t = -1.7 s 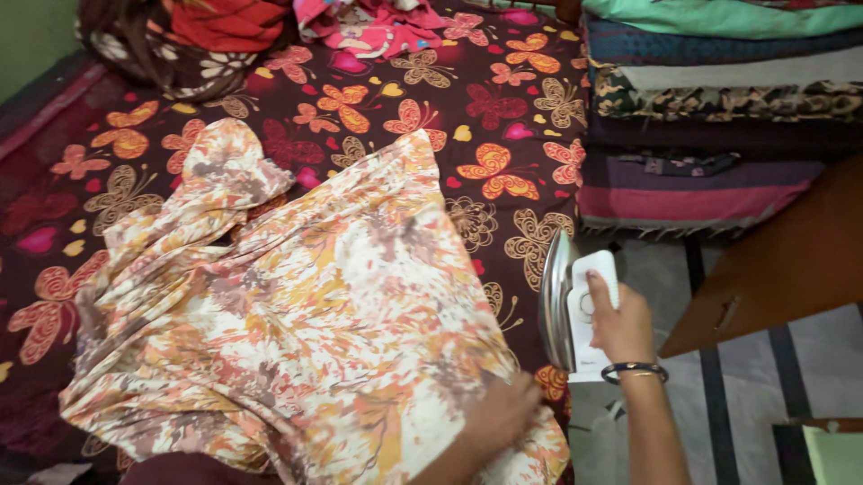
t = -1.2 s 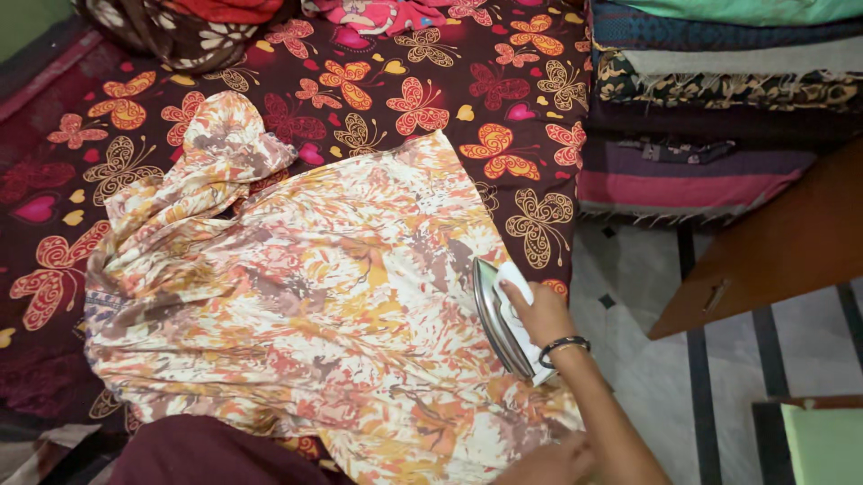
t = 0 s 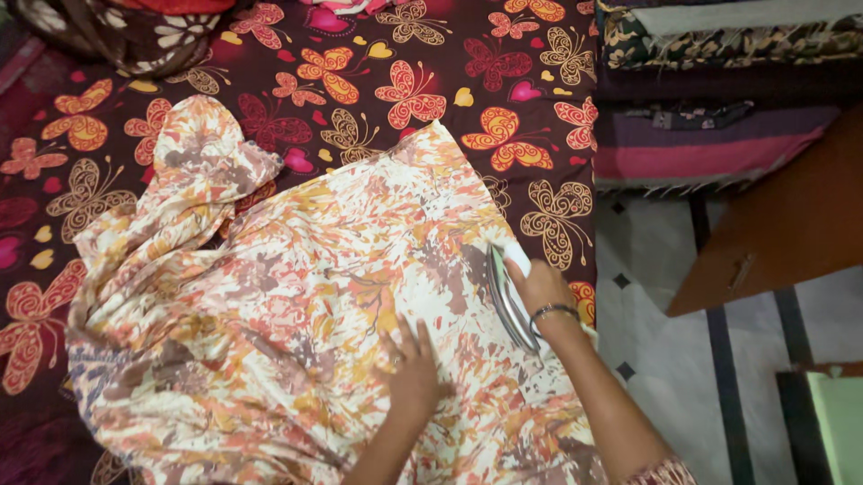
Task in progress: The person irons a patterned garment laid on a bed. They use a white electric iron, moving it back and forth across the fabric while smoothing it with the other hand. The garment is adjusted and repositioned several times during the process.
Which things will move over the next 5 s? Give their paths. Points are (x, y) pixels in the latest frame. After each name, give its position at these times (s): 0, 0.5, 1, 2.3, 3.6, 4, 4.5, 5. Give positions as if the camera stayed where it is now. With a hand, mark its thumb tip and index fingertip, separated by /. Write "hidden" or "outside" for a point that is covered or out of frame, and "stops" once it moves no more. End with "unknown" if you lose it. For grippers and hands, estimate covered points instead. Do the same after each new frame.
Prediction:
white electric iron: (512, 294) (487, 226) (562, 362) (498, 324) (476, 335) (439, 246) (457, 364) (420, 289)
left hand: (455, 390)/(416, 318) (464, 391)/(415, 316) (456, 397)/(415, 310) (458, 398)/(411, 309) (415, 389)/(368, 321) stops
right hand: (505, 261)/(529, 275) (477, 196)/(500, 206) (557, 332)/(579, 340) (490, 295)/(513, 301) (465, 307)/(489, 310) (423, 217)/(447, 227) (441, 343)/(466, 340) (404, 262)/(429, 269)

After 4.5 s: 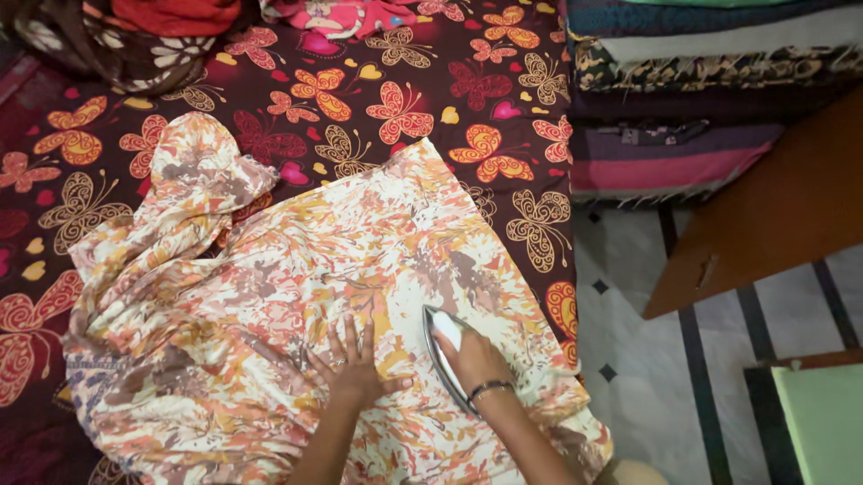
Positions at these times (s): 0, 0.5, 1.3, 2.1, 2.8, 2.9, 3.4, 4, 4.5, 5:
white electric iron: (452, 356) (414, 289) (433, 376) (380, 277) (414, 357) (407, 331) (413, 282) (474, 329) (451, 256) (523, 351)
left hand: (413, 385)/(366, 322) (413, 385)/(366, 323) (401, 398)/(362, 324) (399, 398)/(354, 325) (397, 413)/(352, 327) (398, 410)/(353, 324) (398, 409)/(354, 324) (459, 410)/(407, 325) (465, 411)/(413, 321) (465, 414)/(413, 323)
right hand: (437, 335)/(460, 334) (399, 263)/(422, 271) (417, 357)/(440, 357) (362, 255)/(381, 266) (395, 335)/(421, 330) (384, 306)/(408, 302) (395, 263)/(416, 265) (462, 300)/(482, 306) (439, 229)/(458, 241) (513, 323)/(533, 325)

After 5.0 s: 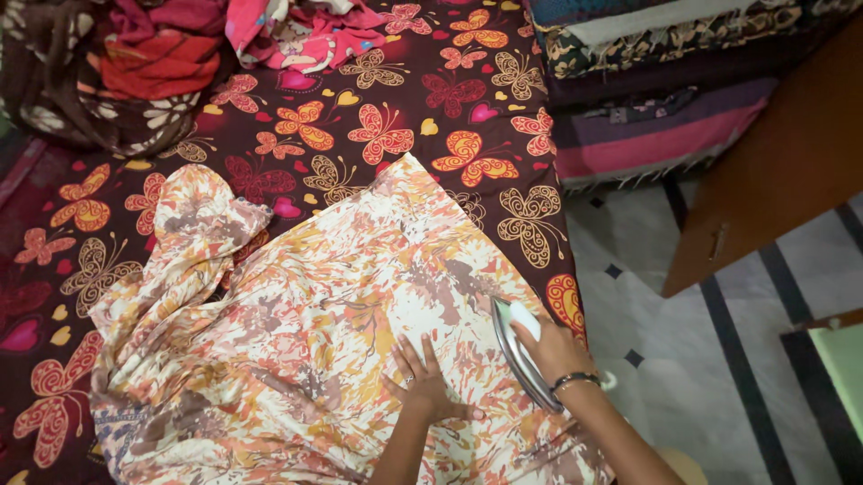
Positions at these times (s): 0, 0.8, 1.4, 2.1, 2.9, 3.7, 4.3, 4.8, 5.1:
white electric iron: (526, 350) (479, 248) (551, 344) (493, 248) (514, 303) (505, 322) (469, 278) (461, 293) (490, 374)
right hand: (510, 324)/(533, 323) (466, 221)/(490, 229) (539, 313)/(564, 322) (479, 221)/(503, 232) (496, 273)/(521, 286) (490, 295)/(514, 300) (452, 249)/(476, 254) (443, 268)/(466, 274) (471, 349)/(496, 351)

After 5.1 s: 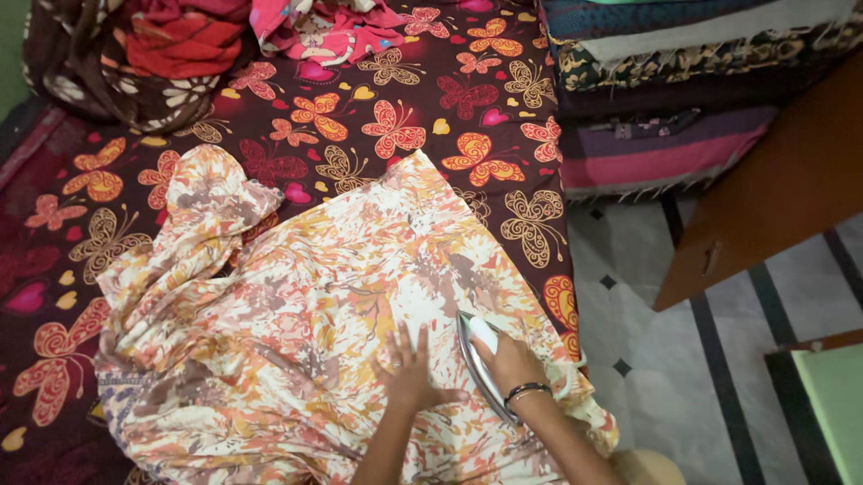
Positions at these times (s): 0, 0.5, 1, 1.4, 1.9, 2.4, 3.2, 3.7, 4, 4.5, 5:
white electric iron: (487, 364) (450, 284) (440, 294) (460, 349) (415, 262) (453, 330) (437, 259) (512, 337) (501, 314) (470, 243) (533, 333)
left hand: (467, 404)/(418, 325) (458, 395)/(405, 330) (459, 397)/(407, 332) (448, 416)/(406, 334) (449, 409)/(401, 335) (453, 412)/(405, 332) (464, 376)/(406, 326) (465, 377)/(410, 327) (477, 396)/(435, 319) (487, 394)/(438, 314) (486, 398)/(438, 314)
right hand: (471, 338)/(494, 344) (433, 258)/(456, 268) (424, 271)/(447, 276) (443, 327)/(467, 337) (398, 237)/(417, 250) (437, 304)/(457, 308) (420, 232)/(442, 240) (500, 309)/(521, 311) (489, 287)/(509, 297) (454, 214)/(475, 223) (521, 308)/(542, 320)

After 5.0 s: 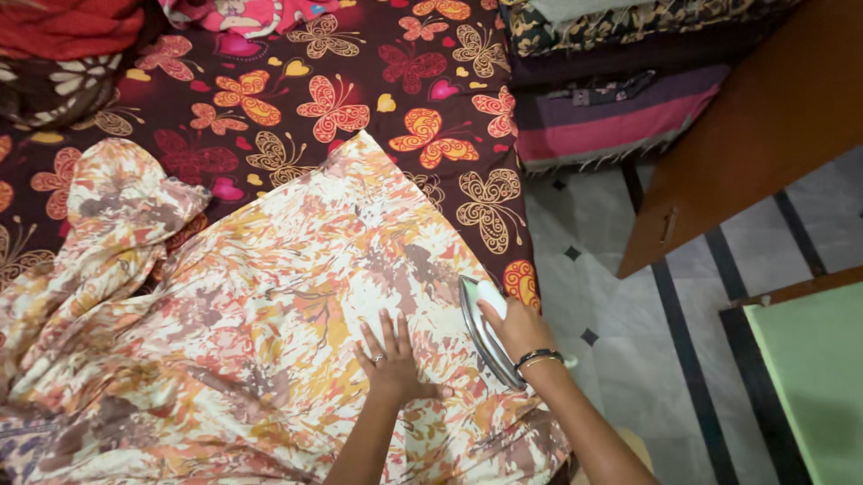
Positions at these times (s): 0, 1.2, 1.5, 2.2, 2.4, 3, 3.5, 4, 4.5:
white electric iron: (494, 329) (466, 326) (459, 320) (415, 256) (426, 308) (405, 297) (378, 269) (418, 358) (386, 259)
left hand: (448, 401)/(394, 315) (451, 397)/(395, 317) (411, 393)/(365, 330) (408, 390)/(360, 332) (409, 391)/(360, 332) (410, 391)/(359, 335) (410, 389)/(359, 333) (408, 392)/(358, 334) (405, 372)/(356, 333)
right hand: (478, 305)/(502, 313) (449, 301)/(460, 288) (442, 290)/(464, 297) (396, 228)/(420, 235) (404, 282)/(428, 279) (383, 270)/(408, 262) (356, 244)/(378, 239) (400, 335)/(429, 342) (366, 230)/(393, 240)

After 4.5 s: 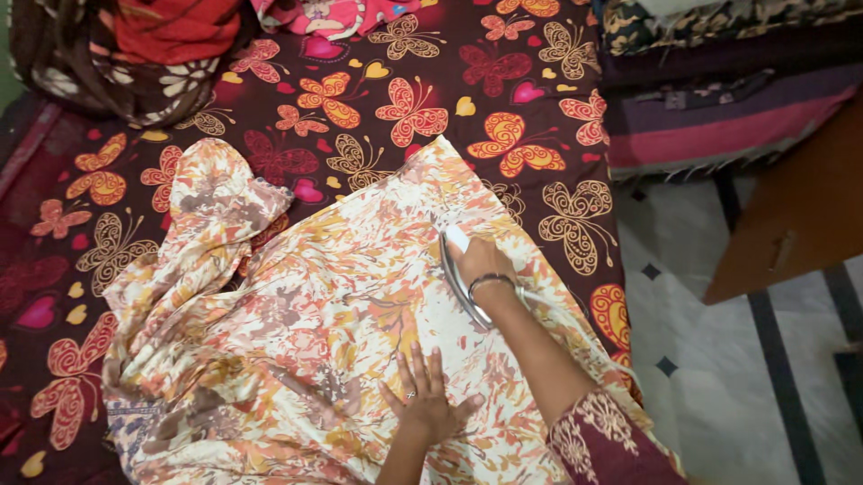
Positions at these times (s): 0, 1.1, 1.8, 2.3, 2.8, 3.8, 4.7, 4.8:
white electric iron: (464, 275) (521, 285) (541, 313) (557, 330) (521, 258) (526, 336) (509, 365) (516, 388)
left hand: (481, 398)/(429, 349) (532, 438)/(454, 351) (535, 432)/(457, 349) (532, 434)/(456, 346) (532, 431)/(456, 349) (488, 419)/(436, 344) (489, 421)/(434, 338) (489, 421)/(427, 346)
right hand: (447, 245)/(471, 255) (508, 253)/(533, 265) (528, 279)/(552, 292) (545, 298)/(572, 311) (506, 226)/(530, 239) (511, 302)/(532, 309) (494, 340)/(518, 339) (499, 366)/(527, 367)

